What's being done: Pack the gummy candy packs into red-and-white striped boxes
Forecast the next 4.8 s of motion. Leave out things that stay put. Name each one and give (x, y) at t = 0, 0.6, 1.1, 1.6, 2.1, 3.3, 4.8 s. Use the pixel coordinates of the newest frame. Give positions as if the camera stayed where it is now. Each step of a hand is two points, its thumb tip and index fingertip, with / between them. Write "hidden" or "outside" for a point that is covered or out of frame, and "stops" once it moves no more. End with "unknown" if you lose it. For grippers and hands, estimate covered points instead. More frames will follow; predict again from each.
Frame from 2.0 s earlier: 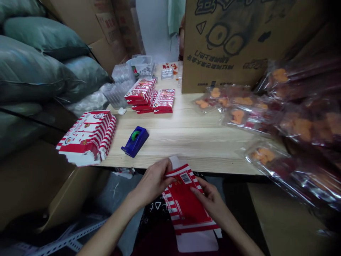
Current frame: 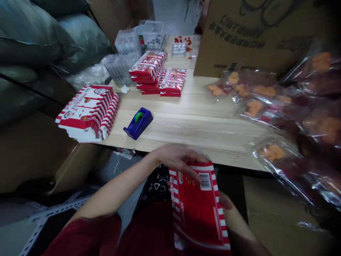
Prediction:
red-and-white striped box: (198, 206) (200, 193) (193, 187) (191, 185) (187, 179) (184, 188) (185, 190)
left hand: (206, 187)/(209, 184) (193, 181)/(193, 163) (188, 180)/(188, 163) (187, 176)/(188, 171) (177, 165)/(179, 160) (169, 161)/(171, 162) (175, 166)/(180, 163)

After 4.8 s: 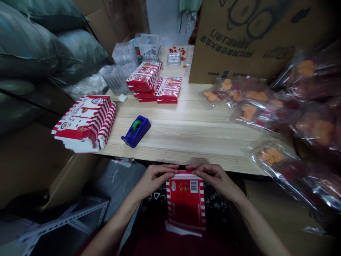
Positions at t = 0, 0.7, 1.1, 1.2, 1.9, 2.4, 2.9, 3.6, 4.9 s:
red-and-white striped box: (185, 201) (186, 201) (188, 204) (189, 206) (186, 203) (188, 203) (182, 202) (176, 207) (167, 187)
left hand: (174, 175)/(179, 172) (178, 170)/(182, 167) (175, 179)/(186, 169) (175, 185)/(186, 170) (173, 185)/(179, 175) (175, 180)/(183, 174) (140, 150)/(133, 141) (125, 138)/(127, 142) (162, 175)/(155, 164)
right hand: (196, 174)/(193, 176) (193, 169)/(187, 169) (202, 177)/(193, 172) (205, 180)/(195, 174) (200, 184)/(191, 176) (198, 181)/(191, 178) (195, 182)/(190, 178) (198, 185)/(192, 180) (184, 177)/(174, 168)

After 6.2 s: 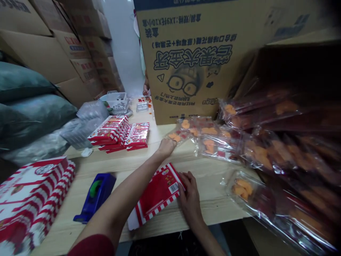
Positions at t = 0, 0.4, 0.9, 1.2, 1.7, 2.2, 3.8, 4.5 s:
red-and-white striped box: (156, 194) (143, 193) (143, 193) (150, 196) (163, 205) (166, 207) (150, 250) outside
clear gummy candy pack: (177, 137) (176, 157) outside outside outside outside outside outside
left hand: (176, 148)/(174, 145) (184, 172)/(185, 171) (113, 228)/(121, 212) outside outside (107, 250)/(112, 237) (96, 240)/(107, 223) outside
right hand: (180, 183)/(179, 173) (184, 160)/(184, 154) (168, 223)/(158, 176) (160, 217)/(136, 186) (161, 230)/(140, 191) (165, 235)/(141, 197) outside/(132, 220) outside/(167, 237)

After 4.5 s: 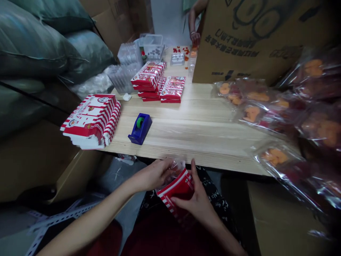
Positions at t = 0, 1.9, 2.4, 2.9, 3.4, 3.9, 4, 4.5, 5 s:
red-and-white striped box: (180, 196) (183, 193) (186, 201) (186, 195) (183, 195) (186, 196) stops
clear gummy candy pack: (175, 171) (183, 184) (187, 190) (187, 180) (184, 180) (186, 178) hidden hidden hidden
left hand: (176, 173)/(178, 176) (168, 181)/(171, 175) (177, 187)/(178, 182) (169, 173)/(175, 175) (169, 174)/(167, 173) (175, 175)/(181, 172) (174, 175)/(181, 172) (176, 178)/(183, 175) (183, 174)/(189, 170)
right hand: (173, 196)/(195, 162) (203, 190)/(196, 177) (199, 186)/(196, 185) (201, 178)/(200, 176) (207, 177)/(195, 170) (203, 179)/(199, 174) (204, 179)/(197, 175) (206, 181)/(196, 180) (197, 175)/(192, 172)

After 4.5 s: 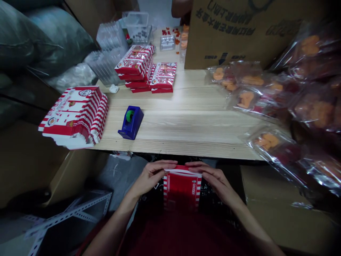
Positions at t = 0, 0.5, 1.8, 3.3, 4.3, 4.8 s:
red-and-white striped box: (182, 188) (182, 186) (182, 192) (175, 187) (175, 198) (172, 187)
left hand: (170, 171)/(177, 168) (177, 167)/(184, 162) (167, 178)/(176, 169) (165, 179)/(170, 177) (119, 129)/(124, 132) (122, 147)/(125, 146)
right hand: (201, 171)/(191, 171) (192, 167)/(186, 163) (201, 184)/(190, 173) (188, 180)/(181, 177) (190, 180)/(185, 176) (193, 175)/(187, 172)

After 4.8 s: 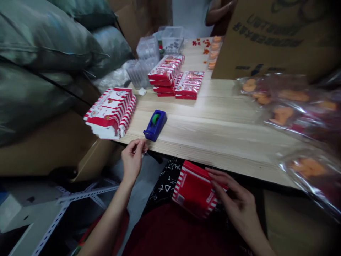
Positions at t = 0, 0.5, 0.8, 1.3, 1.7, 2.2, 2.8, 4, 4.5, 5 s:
red-and-white striped box: (196, 188) (198, 186) (194, 185) (219, 184) (210, 98) (190, 79) stops
red-and-white striped box: (108, 107) (108, 107) (108, 107) (108, 107) (108, 107) (107, 108) (142, 96) (216, 179) (218, 164) (196, 171)
left hand: (147, 143)/(149, 143) (199, 177)/(180, 157) (193, 177)/(185, 162) (196, 201)/(204, 185) (158, 137)/(158, 121) (116, 108)/(110, 112) (119, 108)/(127, 110) unknown
right hand: (213, 184)/(207, 180) (207, 191)/(201, 183) (208, 189)/(195, 175) (296, 203)/(248, 172) (221, 109)/(227, 95) (194, 80)/(195, 79) (205, 122)/(201, 112) (207, 202)/(226, 172) (207, 192)/(241, 161) (185, 204)/(214, 166)

